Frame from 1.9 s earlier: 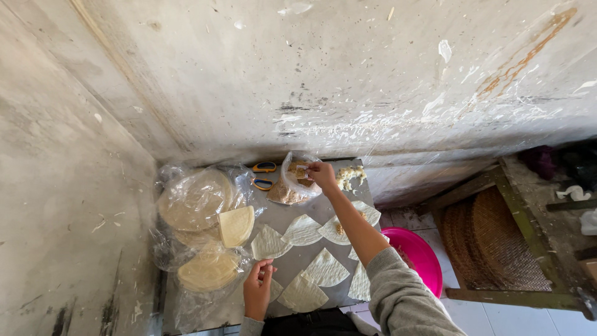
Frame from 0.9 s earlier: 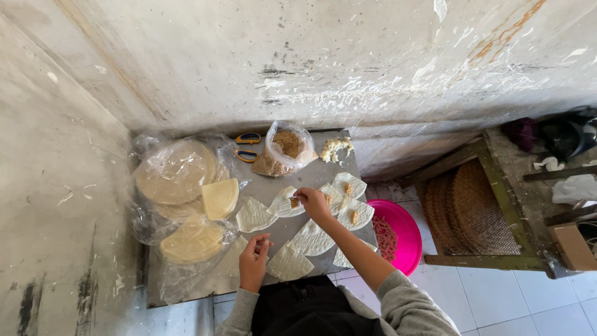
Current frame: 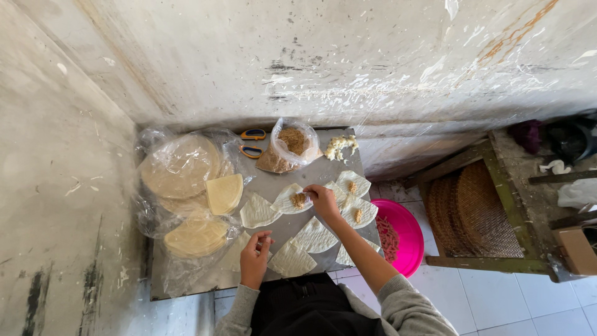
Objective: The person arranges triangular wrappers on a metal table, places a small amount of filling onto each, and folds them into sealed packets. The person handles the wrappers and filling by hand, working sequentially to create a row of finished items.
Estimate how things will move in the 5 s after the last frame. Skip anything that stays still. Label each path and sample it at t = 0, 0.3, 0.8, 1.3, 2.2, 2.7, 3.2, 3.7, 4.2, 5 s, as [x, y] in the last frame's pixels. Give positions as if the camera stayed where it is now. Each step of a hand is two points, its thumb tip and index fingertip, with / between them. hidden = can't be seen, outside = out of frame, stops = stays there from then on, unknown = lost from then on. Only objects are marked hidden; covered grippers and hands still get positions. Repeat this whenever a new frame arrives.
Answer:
small clear plastic scoop: [300, 198] [299, 198] [292, 183] [284, 165] [288, 141] [301, 141] [293, 179] [257, 244] [251, 251] [273, 242]
left hand: [268, 239]/[270, 233] [263, 239]/[264, 233] [247, 243]/[248, 236] [243, 244]/[244, 237] [255, 239]/[255, 232] [261, 244]/[261, 236] [254, 263]/[255, 259] [234, 270]/[234, 268] [248, 269]/[235, 260] [242, 268]/[237, 258]
right hand: [308, 193]/[306, 190] [306, 194]/[304, 191] [265, 211]/[258, 210] [292, 163]/[285, 160] [293, 139]/[292, 136] [306, 137]/[305, 134] [300, 176]/[296, 173] [263, 238]/[258, 235] [255, 242]/[251, 240] [279, 238]/[276, 235]

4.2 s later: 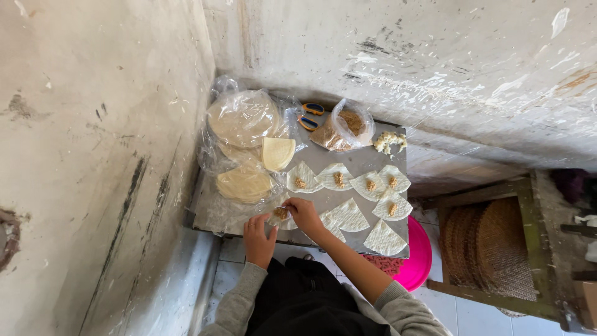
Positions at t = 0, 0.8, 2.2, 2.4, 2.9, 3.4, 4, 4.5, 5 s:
small clear plastic scoop: [282, 213] [301, 213] [323, 231] [334, 225] [350, 183] [366, 142] [340, 122] [338, 121] [354, 127]
left hand: [276, 227]/[268, 215] [272, 224]/[270, 213] [304, 240]/[306, 235] [300, 237]/[302, 233] [297, 232]/[299, 228] [295, 228]/[295, 225] [287, 230]/[287, 225] [290, 223]/[291, 219] [294, 220]/[294, 218]
right hand: [287, 206]/[284, 203] [308, 211]/[305, 208] [330, 226]/[327, 223] [340, 222]/[337, 218] [351, 225]/[343, 218] [371, 138]/[370, 134] [344, 115]/[341, 112] [344, 118]/[344, 114] [361, 125]/[359, 123]

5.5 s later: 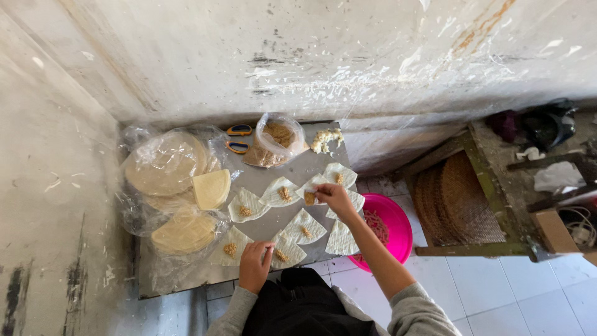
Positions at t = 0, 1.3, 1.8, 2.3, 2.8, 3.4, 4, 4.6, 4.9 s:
small clear plastic scoop: [311, 197] [309, 225] [341, 236] [346, 237] [343, 205] [279, 137] stops
left hand: [272, 248]/[272, 244] [287, 239]/[298, 228] [293, 237]/[302, 230] [296, 237]/[303, 232] [286, 238]/[290, 228] [236, 266]/[226, 259] [219, 256]/[204, 255] [228, 252]/[223, 250] [225, 249]/[222, 239]
right hand: [317, 194]/[315, 190] [315, 221]/[313, 218] [344, 233]/[342, 229] [354, 239]/[346, 230] [348, 204]/[347, 200] [285, 131]/[284, 125] [272, 227]/[270, 222] [247, 243]/[241, 237] [243, 248]/[229, 241]

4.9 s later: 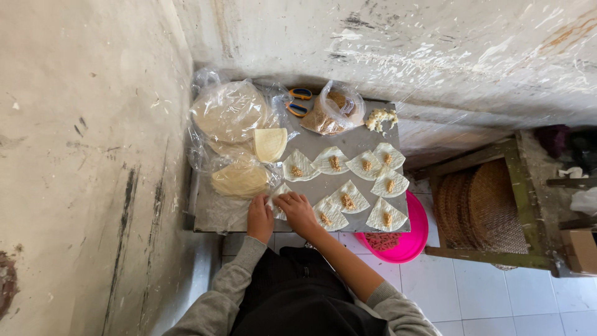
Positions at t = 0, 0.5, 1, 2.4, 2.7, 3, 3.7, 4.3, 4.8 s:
left hand: [268, 206]/[267, 197] [270, 208]/[268, 198] [271, 208]/[269, 200] [281, 221]/[275, 203] [278, 222]/[279, 203] [278, 217]/[280, 206] [279, 204]/[272, 203] stops
right hand: [286, 208]/[276, 199] [293, 214]/[280, 203] [294, 215]/[281, 201] [286, 210]/[289, 200] [296, 218]/[286, 209] [294, 218]/[287, 207] [286, 202]/[292, 193] [287, 203]/[286, 200] [285, 206]/[286, 203]

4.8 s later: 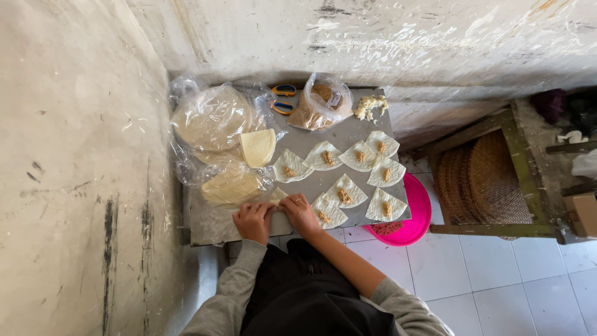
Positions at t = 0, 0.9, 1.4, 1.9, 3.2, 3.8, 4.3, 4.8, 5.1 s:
pale triangular pastry wrapper: [277, 200] [277, 208] [288, 202] [440, 202] hidden hidden hidden hidden hidden
pale triangular pastry wrapper: [326, 214] [326, 214] [326, 214] [326, 214] [307, 219] [306, 217] [305, 215] [305, 212] [303, 210]
left hand: [274, 207]/[270, 205] [262, 215]/[255, 209] [270, 217]/[262, 210] [303, 215]/[293, 210] [299, 235]/[291, 222] [296, 228]/[291, 218] [299, 231]/[295, 219] [295, 220]/[293, 217] [299, 220]/[291, 216]
right hand: [281, 209]/[281, 205] [290, 217]/[281, 197] [291, 205]/[291, 189] [443, 202]/[445, 204] [319, 222]/[325, 217] [316, 222]/[321, 213] [307, 227]/[307, 221] [310, 238]/[306, 220] [303, 217]/[306, 211]

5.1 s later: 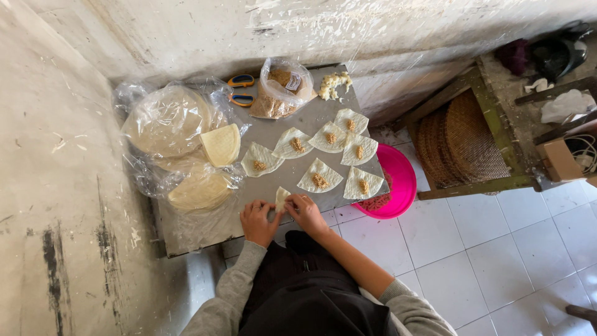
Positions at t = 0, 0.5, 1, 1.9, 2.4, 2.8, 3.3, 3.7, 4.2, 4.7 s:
pale triangular pastry wrapper: [282, 201] [283, 198] [283, 194] [277, 190] [330, 173] [416, 165] hidden hidden hidden hidden
left hand: [281, 211]/[273, 208] [280, 212]/[276, 207] [280, 200]/[274, 200] [263, 197]/[252, 193] [286, 195]/[278, 188] [302, 184]/[296, 183] [305, 187]/[298, 182] [308, 184]/[301, 181] [315, 188]/[309, 178] [319, 194]/[319, 180]
right hand: [285, 207]/[287, 201] [289, 213]/[287, 207] [288, 202]/[288, 200] [290, 200]/[283, 180] [320, 176]/[319, 164] [413, 166]/[420, 163] [333, 174]/[338, 167] [335, 177]/[340, 168] [332, 181]/[336, 170] [328, 183]/[327, 177]

